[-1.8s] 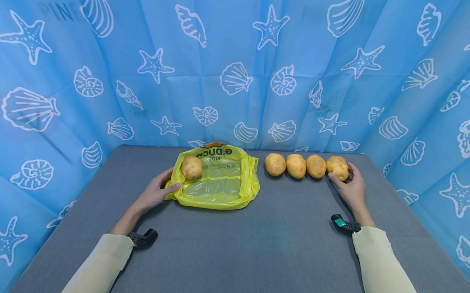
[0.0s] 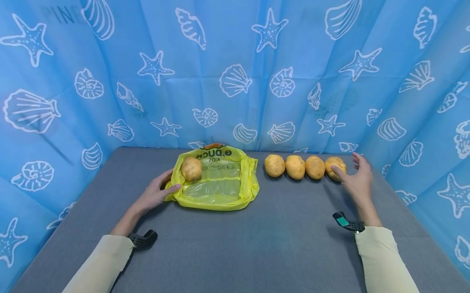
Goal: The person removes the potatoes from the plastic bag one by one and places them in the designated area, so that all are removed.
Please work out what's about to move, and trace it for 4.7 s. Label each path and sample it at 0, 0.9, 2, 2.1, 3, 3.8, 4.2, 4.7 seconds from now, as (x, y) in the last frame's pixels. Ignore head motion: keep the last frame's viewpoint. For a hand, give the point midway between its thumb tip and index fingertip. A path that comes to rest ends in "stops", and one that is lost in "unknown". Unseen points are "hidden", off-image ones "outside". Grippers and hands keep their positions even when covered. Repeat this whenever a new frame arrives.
oval yellow potato: (192, 169) (192, 169) (192, 169) (192, 169) (192, 169) (191, 169) (195, 167) (210, 163)
right hand: (349, 159) (302, 158) (233, 162) (228, 161) (198, 163) (190, 167) (194, 164) (211, 162)

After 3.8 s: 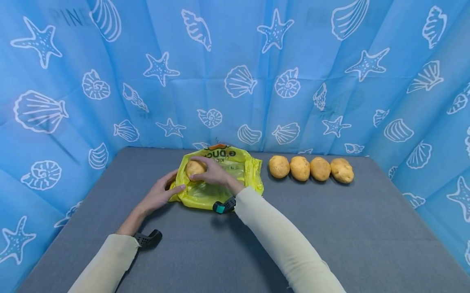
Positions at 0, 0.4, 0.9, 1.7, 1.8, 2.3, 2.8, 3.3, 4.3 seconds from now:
oval yellow potato: (195, 169) (199, 167) (214, 164) (261, 163) (267, 164) (300, 165) (326, 158) (358, 157) (366, 170)
right hand: (194, 167) (199, 165) (215, 163) (264, 162) (271, 163) (304, 162) (332, 155) (366, 154) (373, 167)

